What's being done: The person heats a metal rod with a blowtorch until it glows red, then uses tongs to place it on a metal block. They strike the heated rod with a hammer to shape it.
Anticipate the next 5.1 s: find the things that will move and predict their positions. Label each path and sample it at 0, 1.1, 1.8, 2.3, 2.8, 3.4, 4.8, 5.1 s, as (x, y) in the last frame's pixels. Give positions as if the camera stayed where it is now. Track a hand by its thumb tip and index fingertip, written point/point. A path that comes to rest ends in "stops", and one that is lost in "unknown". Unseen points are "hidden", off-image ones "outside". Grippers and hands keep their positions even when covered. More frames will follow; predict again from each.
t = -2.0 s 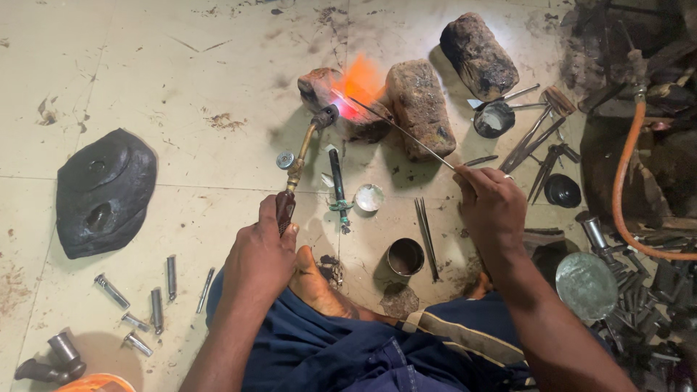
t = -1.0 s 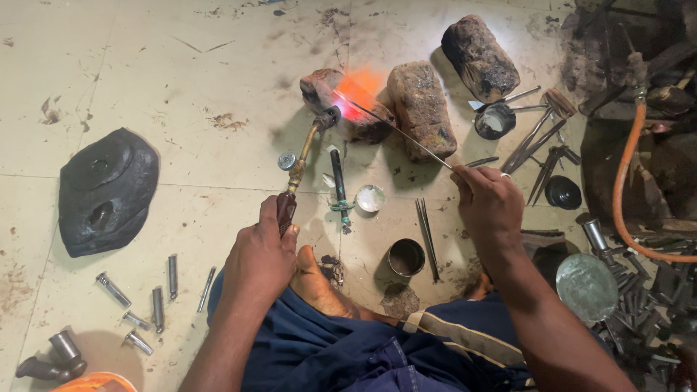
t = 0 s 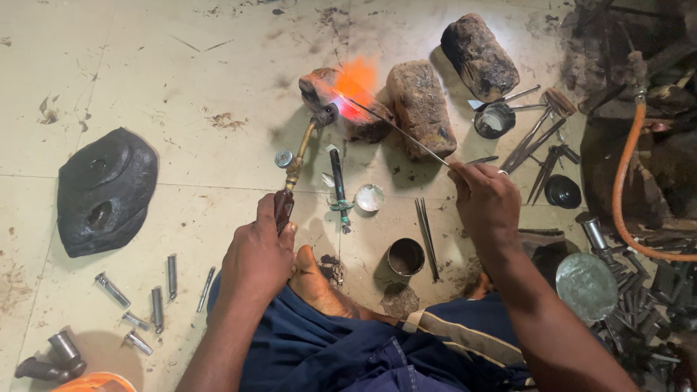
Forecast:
right hand: (452, 173)/(451, 164) (447, 168)/(446, 159) (452, 172)/(449, 165) (456, 178)/(453, 168) (453, 175)/(452, 167) (457, 180)/(455, 170) (460, 184)/(460, 178) (459, 185)/(460, 178)

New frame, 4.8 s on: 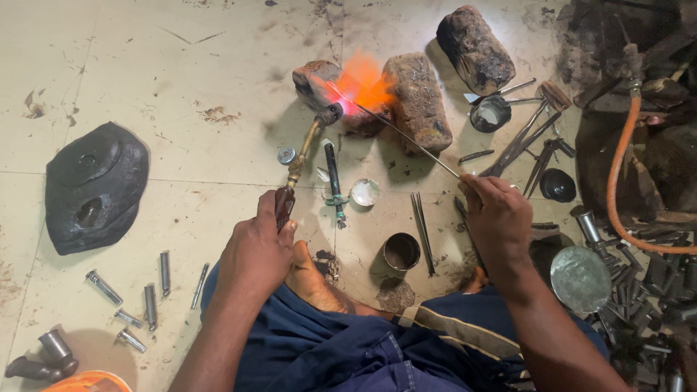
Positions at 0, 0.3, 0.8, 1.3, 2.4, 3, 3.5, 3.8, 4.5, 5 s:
brass blowtorch with dark handle: (297, 163) (298, 165) (300, 166) (299, 165) (288, 156) stops
long thin metal rod: (411, 140) (410, 141) (412, 141) (409, 136) (405, 128) (394, 120) (393, 119) (392, 117) (394, 120) (396, 122)
left hand: (293, 226)/(270, 193) (294, 226)/(272, 193) (296, 228)/(273, 194) (294, 226)/(272, 193) (288, 219)/(263, 187) stops
right hand: (462, 182)/(462, 176) (462, 183)/(462, 176) (463, 182)/(463, 176) (461, 179)/(461, 171) (460, 172)/(459, 163) (448, 161)/(447, 153) (445, 158)/(445, 152) (444, 156)/(445, 150) (444, 158)/(444, 151) (449, 161)/(450, 155)

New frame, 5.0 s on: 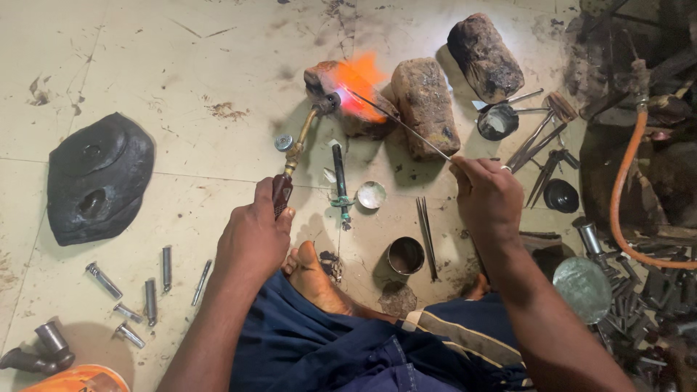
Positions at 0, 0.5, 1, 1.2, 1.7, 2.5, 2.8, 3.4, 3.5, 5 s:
long thin metal rod: (402, 125) (405, 126) (409, 126) (410, 129) (410, 129) (415, 134) (417, 134) (417, 137) (417, 139) (412, 129)
right hand: (453, 166)/(454, 159) (456, 168)/(457, 159) (463, 169)/(463, 162) (462, 170)/(459, 163) (460, 171)/(459, 164) (469, 176)/(469, 168) (470, 178)/(469, 170) (470, 180)/(470, 173) (471, 181)/(470, 174) (463, 167)/(463, 161)

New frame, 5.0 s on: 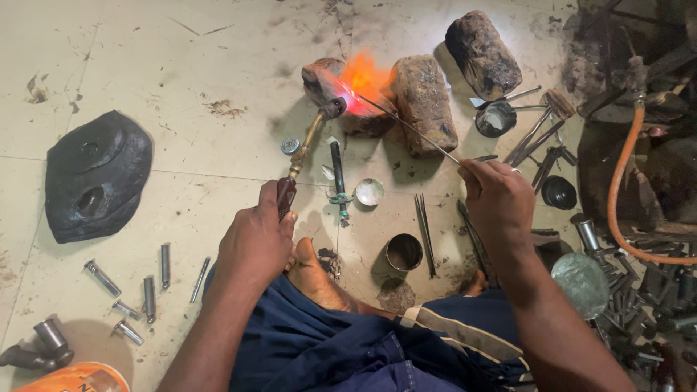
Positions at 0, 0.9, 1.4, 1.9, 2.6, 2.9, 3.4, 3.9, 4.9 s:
brass blowtorch with dark handle: (300, 156) (292, 148) (291, 147) (288, 145) (289, 147) stops
long thin metal rod: (411, 130) (402, 120) (400, 119) (398, 114) (402, 134) (410, 135) (411, 130) (403, 119) (404, 122)
left hand: (293, 219)/(271, 186) (288, 212)/(265, 178) (287, 209)/(264, 177) (284, 209)/(263, 180) (286, 210)/(261, 174) (282, 212)/(258, 178) stops
right hand: (462, 168)/(462, 162) (456, 157)/(457, 150) (453, 157)/(453, 149) (453, 154)/(454, 147) (456, 174)/(456, 165) (466, 174)/(464, 166) (467, 168)/(465, 162) (460, 161)/(459, 153) (457, 161)/(457, 153)

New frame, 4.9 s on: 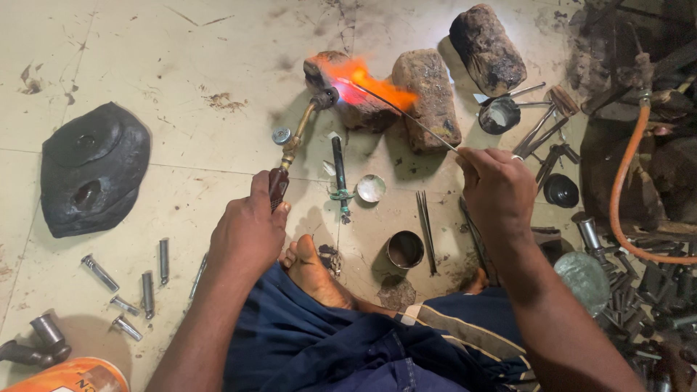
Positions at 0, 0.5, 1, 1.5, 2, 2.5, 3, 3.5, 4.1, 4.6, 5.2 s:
long thin metal rod: (407, 118) (410, 111) (392, 72) (280, 38) (269, 37) (389, 97) (419, 131) (402, 119) (398, 118) (405, 117) (417, 126)
left hand: (286, 209)/(261, 175) (288, 210)/(264, 175) (286, 211)/(264, 176) (289, 213)/(272, 186) (288, 215)/(267, 186) (285, 215)/(264, 179) (289, 216)/(268, 183) (291, 218)/(270, 183) (289, 217)/(267, 182) stops
right hand: (461, 158)/(461, 150) (466, 153)/(467, 146) (433, 180)/(420, 157) (277, 161)/(299, 126) (274, 149)/(292, 124) (433, 190)/(438, 167) (468, 189)/(468, 177) (454, 164)/(450, 155) (454, 169)/(452, 157) (458, 168)/(457, 157) (465, 175)/(465, 164)

